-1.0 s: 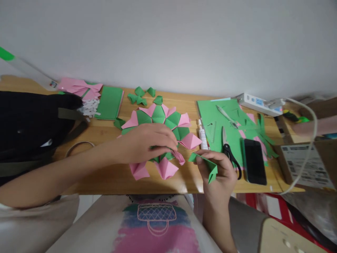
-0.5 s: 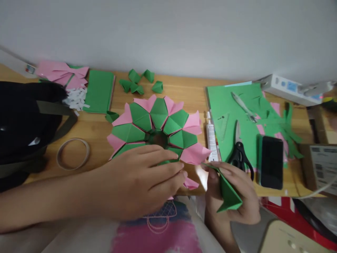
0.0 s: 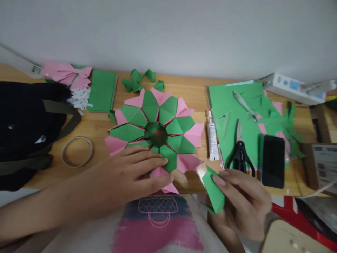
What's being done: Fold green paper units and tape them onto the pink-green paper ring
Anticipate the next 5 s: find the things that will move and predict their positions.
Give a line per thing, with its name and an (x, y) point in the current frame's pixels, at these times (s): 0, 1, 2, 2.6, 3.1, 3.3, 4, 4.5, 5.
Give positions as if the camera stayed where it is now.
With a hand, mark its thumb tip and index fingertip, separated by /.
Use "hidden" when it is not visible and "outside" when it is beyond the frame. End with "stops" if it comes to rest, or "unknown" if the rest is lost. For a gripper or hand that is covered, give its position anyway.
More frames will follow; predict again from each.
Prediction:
pink-green paper ring: (156, 136) (151, 140) (136, 153) (136, 153) (136, 153) (136, 153) (137, 144) (142, 132) (154, 127)
folded green paper unit: (213, 189) (138, 205) outside (122, 241) (123, 226) (124, 209) (102, 186) (102, 162) (121, 146)
left hand: (150, 178)/(167, 182) (124, 152)/(134, 148) outside/(127, 244) (126, 249)/(132, 229) (126, 237)/(135, 218) (132, 226)/(138, 207) (107, 192)/(114, 176) (102, 168)/(115, 146) (123, 152)/(139, 145)
right hand: (210, 185)/(211, 174) (142, 208)/(134, 209) outside/(129, 234) outside/(132, 226) (138, 226)/(137, 220) (136, 215)/(134, 213) (133, 177)/(134, 170) (127, 148)/(136, 154) (138, 143)/(146, 154)

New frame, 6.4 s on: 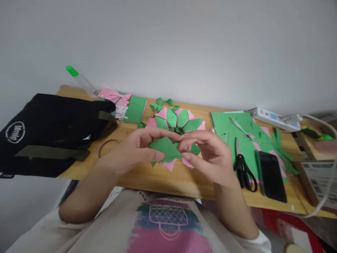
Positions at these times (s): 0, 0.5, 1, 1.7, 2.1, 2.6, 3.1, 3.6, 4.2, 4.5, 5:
folded green paper unit: (165, 149) (164, 151) (152, 149) (157, 155) (156, 159) (136, 175) (86, 193) (81, 218) (140, 213) (148, 192) (123, 196)
thin white tape roll: (110, 149) (110, 149) (110, 149) (110, 149) (110, 149) (110, 149) (111, 151) (113, 165) (160, 211) (170, 189) (164, 195)
left hand: (167, 157)/(179, 141) (170, 157)/(175, 141) (164, 157)/(168, 140) (168, 164)/(176, 144) (166, 170)/(177, 146) (145, 182)/(156, 159) (92, 190)/(96, 171) (83, 232)/(108, 173) (144, 220)/(149, 220) (145, 194)/(151, 197) (124, 200)/(136, 200)
right hand: (183, 153)/(182, 139) (179, 158)/(177, 151) (171, 167)/(161, 158) (167, 159)/(171, 157) (162, 165)/(169, 160) (138, 176)/(146, 181) (115, 162)/(109, 159) (114, 185)/(114, 185) (153, 243)/(145, 188) (174, 239)/(152, 250) (207, 221)/(184, 226)

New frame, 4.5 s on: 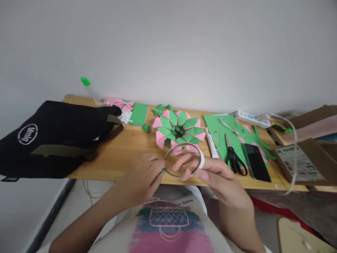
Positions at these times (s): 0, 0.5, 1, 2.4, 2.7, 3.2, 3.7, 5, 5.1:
folded green paper unit: (164, 171) (150, 166) (143, 149) hidden (149, 145) hidden hidden (185, 208) (193, 206)
thin white tape roll: (184, 160) (183, 158) (177, 183) (195, 178) (182, 174) (194, 176) (226, 165) (206, 164) (200, 162)
left hand: (162, 172)/(167, 175) (152, 167)/(159, 170) (163, 180)/(160, 180) (168, 167)/(176, 171) (169, 166)/(161, 174) (175, 168)/(192, 171) (161, 165)/(182, 171) (197, 228)/(205, 189) (201, 225)/(204, 201)
right hand: (196, 174)/(183, 184) (215, 159)/(202, 161) (193, 160)/(182, 175) (223, 170)/(224, 188) (212, 165)/(202, 184) (197, 154)/(193, 154) (208, 147)/(203, 157) (210, 147)/(202, 151) (204, 147)/(196, 149)

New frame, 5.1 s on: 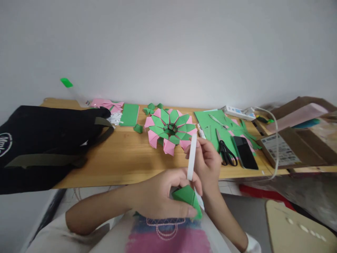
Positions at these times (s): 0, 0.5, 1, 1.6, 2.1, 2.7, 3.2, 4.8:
folded green paper unit: (187, 200) (183, 179) (184, 175) (180, 174) (175, 172) (175, 186) (166, 179) (177, 172)
thin white tape roll: (192, 157) (190, 150) (184, 147) (179, 148) (180, 149) (181, 150) (184, 150) (196, 153)
left hand: (196, 218)/(197, 195) (184, 183)/(189, 177) (183, 177)/(188, 174) (183, 176)/(190, 175) (185, 176)/(183, 171) (184, 193)/(177, 177) (174, 191)/(182, 149) (185, 182)/(197, 145)
right hand: (195, 143)/(189, 145) (196, 154)/(186, 163) (189, 165)/(185, 170) (187, 167)/(183, 179) (179, 171)/(176, 141) (190, 165)/(179, 139) (196, 147)/(189, 144) (223, 155)/(226, 154)

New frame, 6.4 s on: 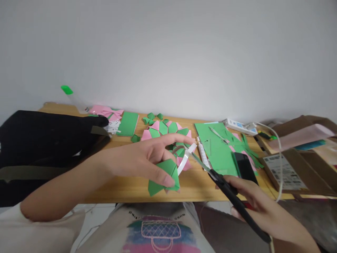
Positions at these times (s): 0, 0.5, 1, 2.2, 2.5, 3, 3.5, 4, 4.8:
folded green paper unit: (164, 176) (163, 177) (128, 183) (152, 204) (155, 206) (149, 181) (158, 183) (157, 185) (157, 179)
thin white tape roll: (179, 159) (174, 160) (148, 181) (103, 161) stops
black-handled scissors: (221, 183) (219, 183) (227, 161) (214, 165) stops
small white tape piece: (192, 148) (189, 151) hidden (169, 180) (170, 181) (181, 180) (170, 189) (168, 192) (165, 186)
left hand: (178, 185)/(194, 143) (176, 186)/(193, 151) (136, 187)/(154, 163) (156, 212)/(170, 177) (159, 215)/(173, 177) (158, 179)/(160, 164) (164, 185)/(173, 171) (166, 191)/(179, 171) (162, 185)/(175, 161)
right hand: (227, 208)/(219, 179) (228, 203)/(225, 197) (227, 170)/(233, 178) (175, 181)/(173, 180) (174, 179)/(174, 184) (183, 178)/(186, 182) (169, 186)/(175, 189) (166, 186)/(173, 190) (163, 182)/(169, 182)

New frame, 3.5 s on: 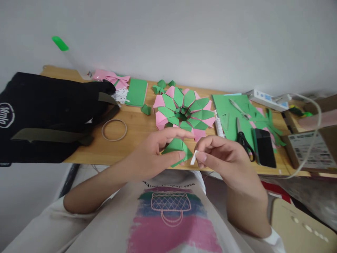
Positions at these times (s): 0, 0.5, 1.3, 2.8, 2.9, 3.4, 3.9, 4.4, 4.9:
folded green paper unit: (177, 151) (178, 153) (177, 147) (183, 149) (183, 147) (187, 152) (193, 154) (200, 156) hidden
small white tape piece: (194, 157) (191, 160) (187, 154) (190, 146) (191, 144) (194, 146) hidden hidden hidden
left hand: (186, 153)/(194, 140) (188, 159)/(203, 140) (182, 153)/(198, 129) (186, 141)/(195, 136) (186, 141)/(195, 135) (190, 148)/(211, 134) (206, 157)/(230, 150) (194, 154)/(235, 131) (193, 152)/(242, 119)
right hand: (194, 154)/(199, 158) (190, 154)/(196, 159) (185, 150)/(191, 151) (198, 154)/(199, 150) (204, 153)/(202, 150) (198, 155)/(198, 159) (203, 156)/(209, 169) (206, 157)/(207, 165) (197, 154)/(201, 166)

